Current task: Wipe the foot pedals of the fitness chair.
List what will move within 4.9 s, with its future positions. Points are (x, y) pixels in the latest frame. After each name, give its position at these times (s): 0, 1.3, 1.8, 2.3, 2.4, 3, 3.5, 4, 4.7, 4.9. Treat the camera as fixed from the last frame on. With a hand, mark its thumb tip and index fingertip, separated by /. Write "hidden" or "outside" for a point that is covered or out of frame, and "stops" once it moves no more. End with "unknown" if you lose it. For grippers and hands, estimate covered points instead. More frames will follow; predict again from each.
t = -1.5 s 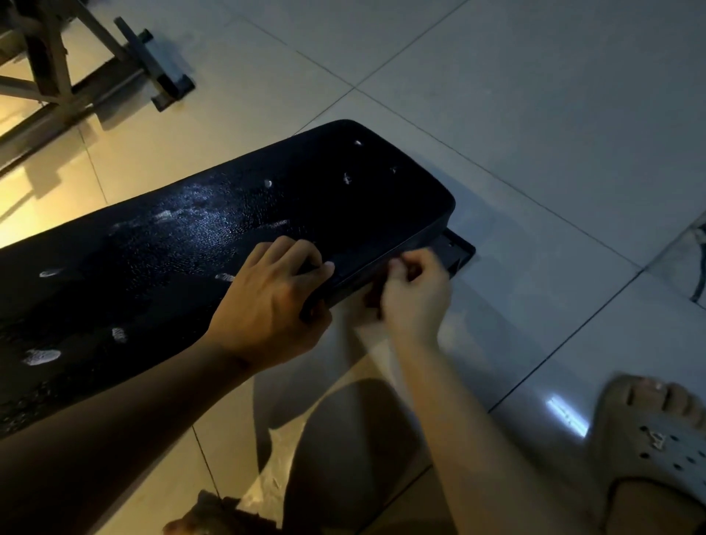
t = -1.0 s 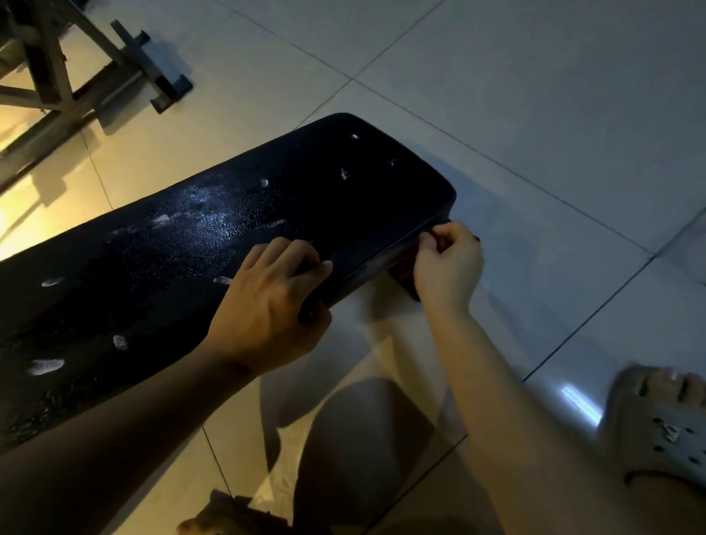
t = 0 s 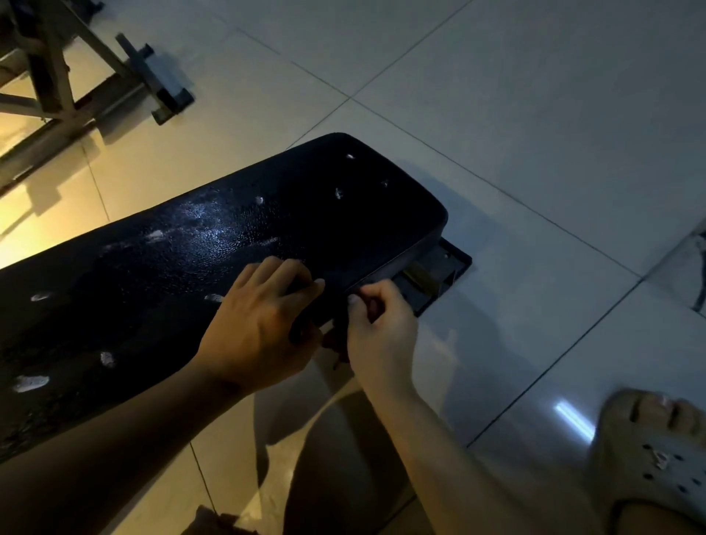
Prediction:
dark red cloth: (340, 334) (404, 286) (408, 289) (374, 317) (426, 281) (344, 349) (341, 345) (348, 336) (383, 317) (375, 297)
right hand: (349, 296)/(348, 295) (425, 247)/(425, 249) (434, 249)/(429, 250) (394, 281)/(393, 279) (460, 249)/(464, 247) (345, 311)/(343, 315) (353, 305)/(349, 299) (358, 302)/(350, 305) (393, 285)/(384, 288) (359, 255)/(362, 250)

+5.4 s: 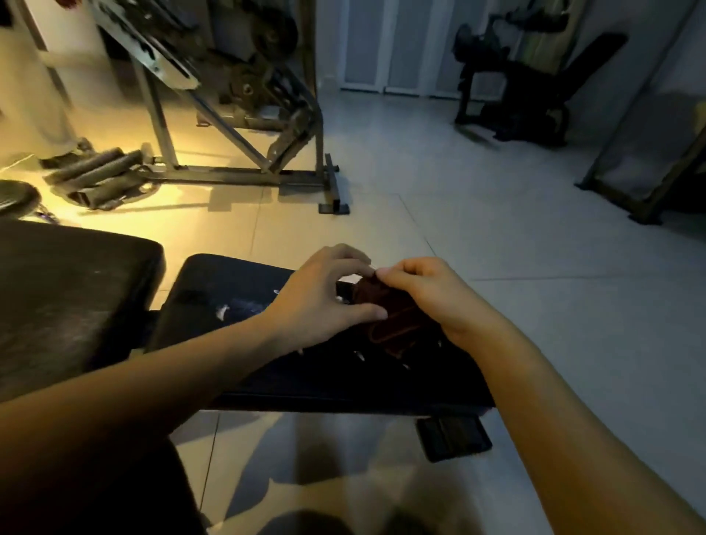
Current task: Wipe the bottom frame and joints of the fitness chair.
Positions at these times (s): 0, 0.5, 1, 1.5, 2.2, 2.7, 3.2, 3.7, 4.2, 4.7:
dark red cloth: (394, 314) (317, 289) (256, 283) (277, 268) (227, 276) (237, 271) (215, 312) (207, 342) (226, 364) (255, 357)
left hand: (390, 312)/(379, 278) (293, 269)/(284, 274) (230, 260)/(218, 259) (214, 300)/(199, 287) (224, 367)/(171, 309) (221, 368)/(169, 307) (218, 367)/(170, 307) (211, 380)/(170, 306) (210, 378)/(168, 306) (218, 377)/(169, 310)
right hand: (376, 268)/(376, 285) (349, 288)/(326, 266) (256, 265)/(263, 271) (270, 252)/(265, 246) (220, 270)/(225, 272) (237, 254)/(233, 255) (215, 308)/(208, 304) (217, 349)/(202, 346) (243, 372)/(224, 370) (276, 360)/(255, 358)

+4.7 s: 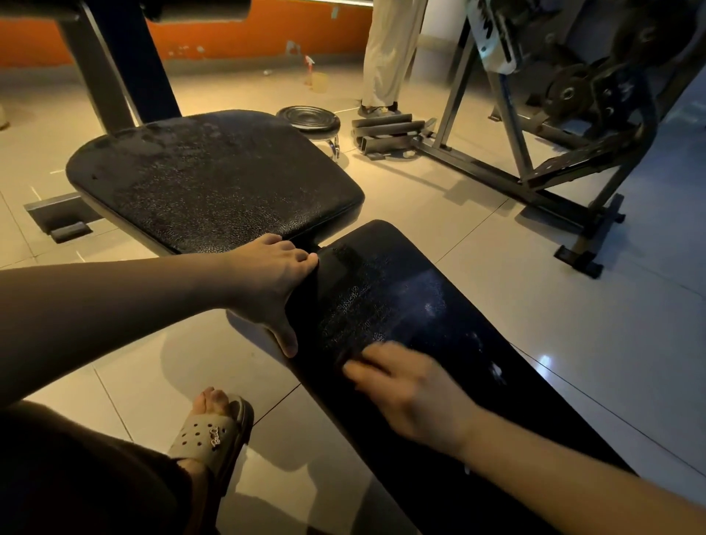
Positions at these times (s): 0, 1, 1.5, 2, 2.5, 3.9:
dark red cloth: (351, 360) (344, 335) (361, 300) (393, 272) (375, 278) (370, 251)
right hand: (367, 381)/(350, 360) (353, 349)/(340, 332) (367, 299)/(358, 281) (393, 257)/(389, 248) (374, 266)/(370, 259) (378, 229)/(376, 223)

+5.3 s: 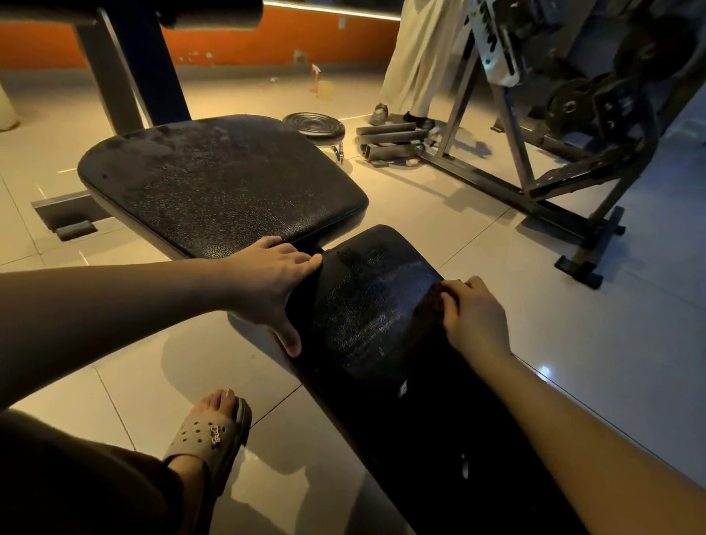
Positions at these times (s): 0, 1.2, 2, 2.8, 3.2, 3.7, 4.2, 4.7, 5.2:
dark red cloth: (436, 302) (386, 390) (388, 390) (393, 360) (384, 413) (391, 393) hidden hidden hidden
left hand: (304, 348)/(325, 254) (335, 403)/(350, 306) (339, 403)/(349, 314) (338, 401)/(352, 302) (339, 401)/(350, 303) (409, 451)/(343, 353) (419, 476)/(349, 361) (418, 482)/(348, 370) (416, 480)/(352, 366)
right hand: (443, 288)/(442, 275) (381, 415)/(372, 391) (377, 407)/(371, 376) (403, 380)/(381, 357) (398, 435)/(369, 412) (406, 424)/(382, 402) (435, 439)/(408, 416) (423, 357)/(404, 333) (423, 298)/(410, 282)

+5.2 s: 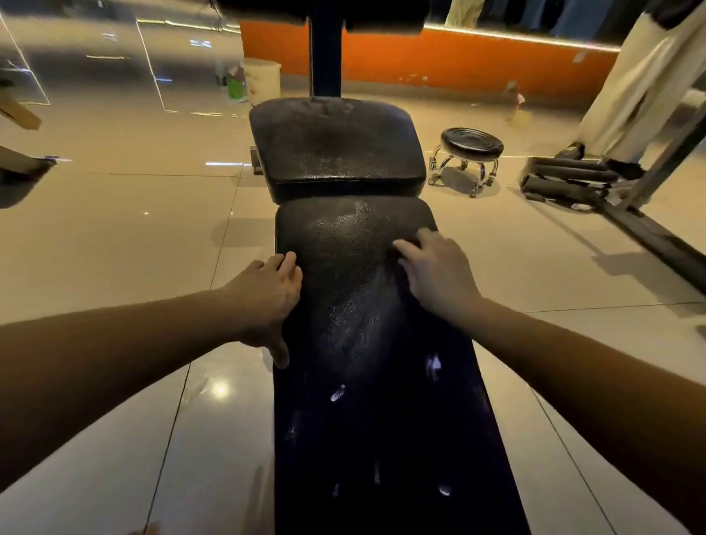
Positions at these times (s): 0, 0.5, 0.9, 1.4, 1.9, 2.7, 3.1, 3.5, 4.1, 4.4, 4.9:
left hand: (293, 365)/(305, 266) (300, 362)/(304, 266) (293, 402)/(299, 306) (297, 402)/(300, 307) (299, 401)/(301, 305) (299, 407)/(302, 312) (301, 408)/(303, 308) (302, 410)/(305, 310) (304, 406)/(305, 307) stops
right hand: (403, 258)/(400, 242) (354, 300)/(338, 283) (348, 458)/(309, 447) (365, 477)/(332, 466) (369, 465)/(338, 446) (432, 366)/(417, 339) (441, 336)/(428, 321) (435, 311)/(430, 296) (414, 353)/(408, 343) (413, 306)/(408, 295) (394, 306)/(391, 295)

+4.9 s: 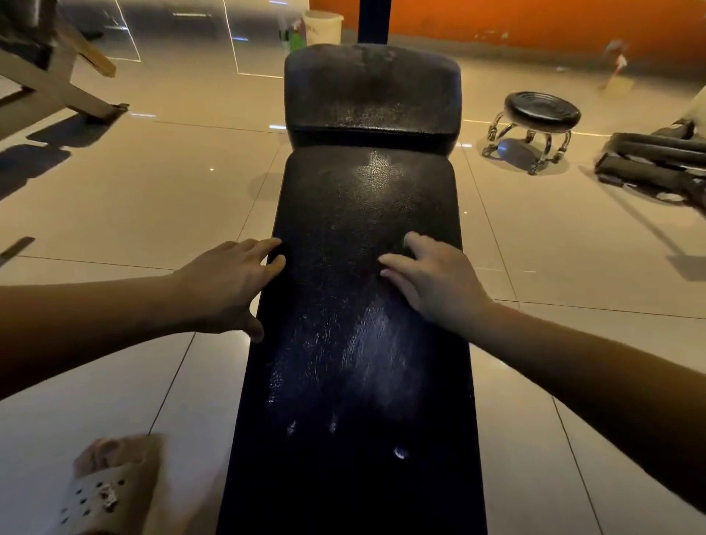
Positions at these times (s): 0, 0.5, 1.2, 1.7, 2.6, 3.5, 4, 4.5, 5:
dark red cloth: hidden hidden (334, 317) (323, 342) hidden hidden hidden hidden hidden
left hand: (273, 345)/(293, 254) (272, 344)/(293, 253) (271, 341)/(292, 251) (273, 340)/(293, 249) (269, 337)/(292, 247) (272, 360)/(292, 250) (275, 375)/(286, 270) (273, 389)/(286, 276) (271, 391)/(282, 281)
right hand: (384, 264)/(386, 254) (376, 264)/(372, 252) (327, 332)/(320, 319) (324, 355)/(311, 338) (398, 303)/(396, 285) (425, 259)/(426, 247) (416, 232)/(416, 224) (392, 265)/(389, 251) (374, 408)/(347, 374)

